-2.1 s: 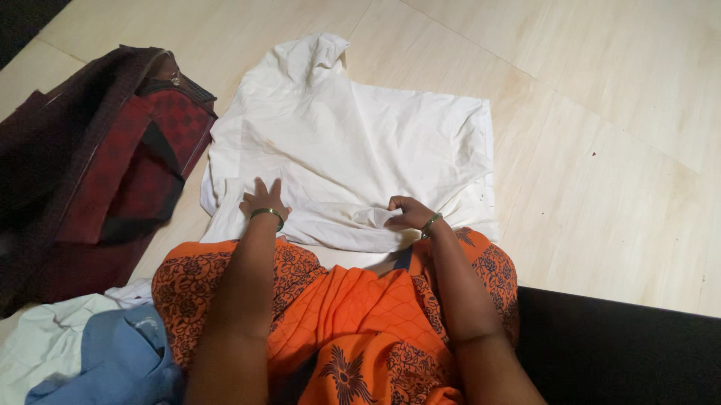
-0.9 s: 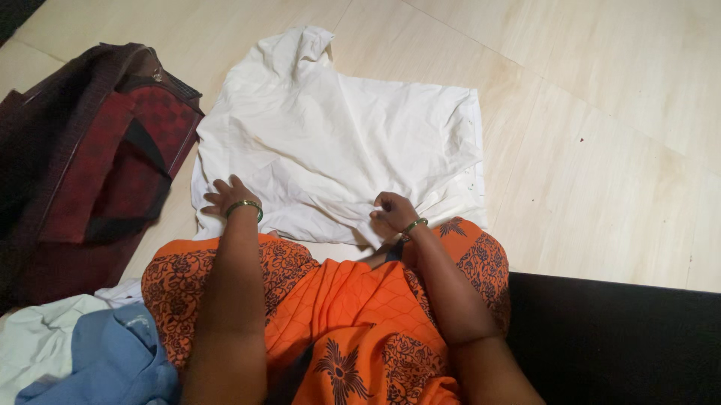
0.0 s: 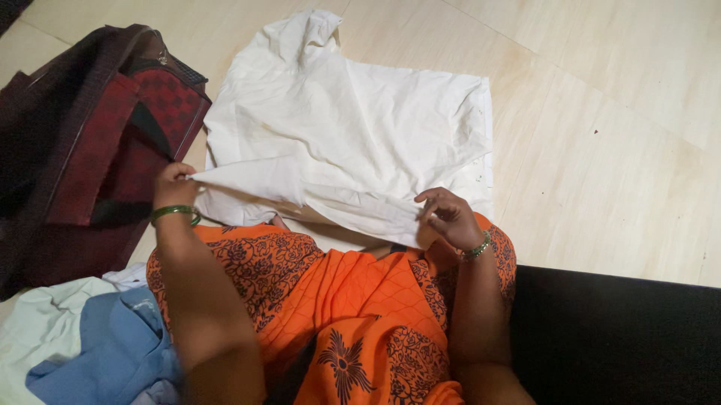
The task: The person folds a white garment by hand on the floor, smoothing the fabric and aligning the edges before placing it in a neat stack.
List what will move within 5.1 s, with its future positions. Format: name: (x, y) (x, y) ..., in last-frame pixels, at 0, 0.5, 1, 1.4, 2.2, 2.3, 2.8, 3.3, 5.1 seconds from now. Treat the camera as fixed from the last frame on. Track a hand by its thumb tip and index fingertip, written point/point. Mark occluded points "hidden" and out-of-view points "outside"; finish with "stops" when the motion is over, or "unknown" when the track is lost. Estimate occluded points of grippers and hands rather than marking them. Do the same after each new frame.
white long-sleeved shirt: (347, 141) (346, 148) (341, 126) (340, 121) (340, 125) (343, 124) (342, 129) (342, 133) hidden
left hand: (203, 183)/(201, 175) (261, 225)/(246, 190) (272, 188)/(252, 155) (273, 177)/(255, 150) (261, 178)/(252, 162) (290, 201)/(280, 155) (217, 176)/(213, 166) (279, 239)/(264, 216) unknown
right hand: (427, 216)/(427, 215) (412, 219)/(423, 199) (408, 175)/(421, 146) (407, 162)/(418, 139) (423, 178)/(424, 169) (393, 191)/(392, 180) (452, 165)/(460, 162) (454, 175)/(476, 168) (681, 34)/(676, 24)

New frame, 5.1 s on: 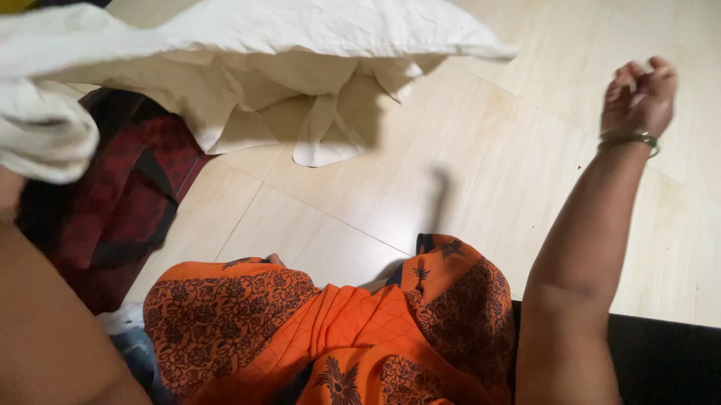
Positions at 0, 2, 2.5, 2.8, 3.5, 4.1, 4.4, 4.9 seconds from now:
white long-sleeved shirt: hidden (287, 50) (396, 156) (395, 157) (393, 165) (390, 156) (370, 164) (374, 166)
right hand: (657, 71)/(651, 63) (657, 92)/(655, 74) (508, 224)/(512, 230) (498, 216)/(522, 211) (381, 234)/(381, 230) (482, 195)/(486, 193) (419, 201)/(423, 197) (464, 193)/(471, 195)

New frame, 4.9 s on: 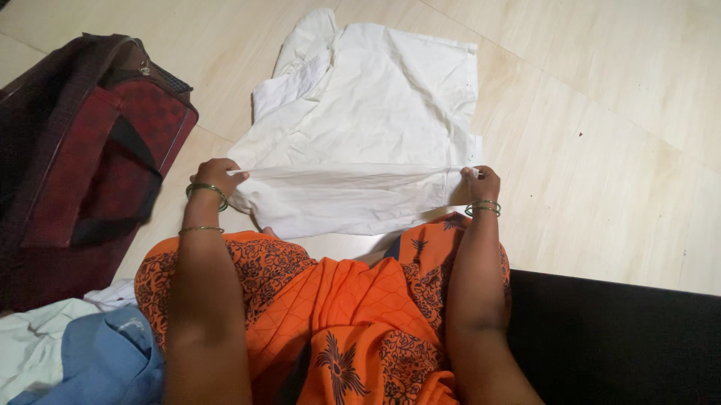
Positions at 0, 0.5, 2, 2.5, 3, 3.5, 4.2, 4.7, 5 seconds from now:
white long-sleeved shirt: (370, 141) (368, 143) (354, 145) (375, 160) (377, 162) (375, 160) (377, 170) (377, 168) (375, 178)
left hand: (247, 178)/(239, 177) (261, 170)/(254, 162) (299, 184)/(286, 160) (345, 228)/(326, 211) (285, 169)/(260, 144) (257, 170)/(249, 172) (293, 172)/(258, 147) (239, 126)/(240, 123) (223, 155)/(225, 155)
right hand: (462, 170)/(468, 171) (463, 176)/(477, 173) (400, 200)/(419, 177) (433, 203)/(456, 175) (449, 198)/(464, 172) (367, 210)/(371, 181) (395, 233)/(380, 207) (395, 227)/(381, 204) (393, 227)/(385, 204)

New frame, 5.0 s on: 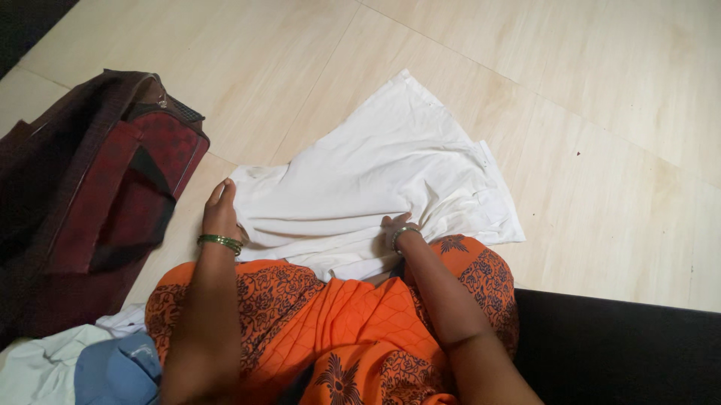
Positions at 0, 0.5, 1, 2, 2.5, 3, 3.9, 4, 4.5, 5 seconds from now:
white long-sleeved shirt: (377, 194) (393, 190) (396, 188) (390, 192) (392, 192) (375, 191) (366, 188) (367, 192) (366, 190) (371, 188)
left hand: (228, 176)/(231, 175) (362, 259)/(377, 249) (374, 287)/(376, 285) (321, 228)/(326, 223) (273, 190)/(270, 172) (205, 173)/(200, 168) (198, 182)/(194, 172) (198, 183)/(194, 173) (197, 179)/(197, 172) (203, 180)/(202, 171)
right hand: (396, 242)/(388, 219) (391, 191)/(385, 196) (342, 195)/(347, 190) (451, 191)/(450, 188) (435, 188)/(448, 182) (428, 186)/(437, 176) (549, 162)/(552, 150) (555, 163)/(553, 146) (499, 150)/(497, 130) (507, 102)/(507, 101)

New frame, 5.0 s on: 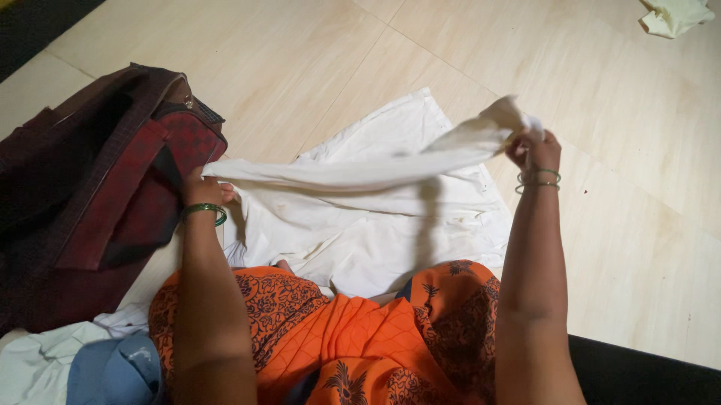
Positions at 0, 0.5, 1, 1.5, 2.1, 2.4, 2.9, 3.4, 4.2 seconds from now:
white long-sleeved shirt: (381, 200) (377, 192) (369, 184) (367, 176) (370, 182) (373, 184) (386, 191) (386, 189) (392, 202)
left hand: (216, 176)/(215, 167) (274, 202)/(258, 181) (308, 225)/(293, 193) (343, 249)/(343, 216) (362, 301)/(363, 297) (362, 309)/(369, 300) (290, 189)/(268, 172) (275, 209)/(262, 188) (276, 189)/(274, 182)
right hand: (524, 131)/(523, 129) (441, 196)/(449, 187) (392, 225)/(403, 199) (438, 197)/(444, 189) (425, 207)/(435, 198) (422, 222)/(444, 209) (439, 228)/(476, 219) (380, 218)/(382, 197) (369, 257)/(364, 251)

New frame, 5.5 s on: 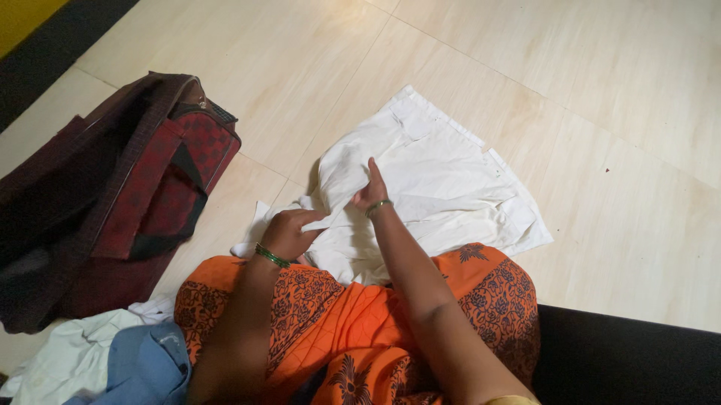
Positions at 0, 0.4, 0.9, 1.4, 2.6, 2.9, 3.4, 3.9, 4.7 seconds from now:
white long-sleeved shirt: (411, 197) (400, 198) (397, 199) (401, 198) (395, 200) (395, 195) (394, 189) (361, 186) (370, 175)
left hand: (323, 227)/(324, 212) (297, 224)/(305, 197) (283, 226)/(276, 216) (277, 227)/(275, 221) (325, 255)/(310, 234) (329, 235)/(319, 207) (329, 229)/(321, 199) (265, 199)/(257, 174) (360, 273)/(367, 241)
right hand: (372, 159)/(352, 167) (461, 102)/(456, 94) (475, 194)/(477, 178) (405, 205)/(403, 197) (375, 210)/(382, 189) (384, 182)/(390, 163) (444, 180)/(451, 171) (429, 212)/(439, 201) (483, 218)/(488, 227)

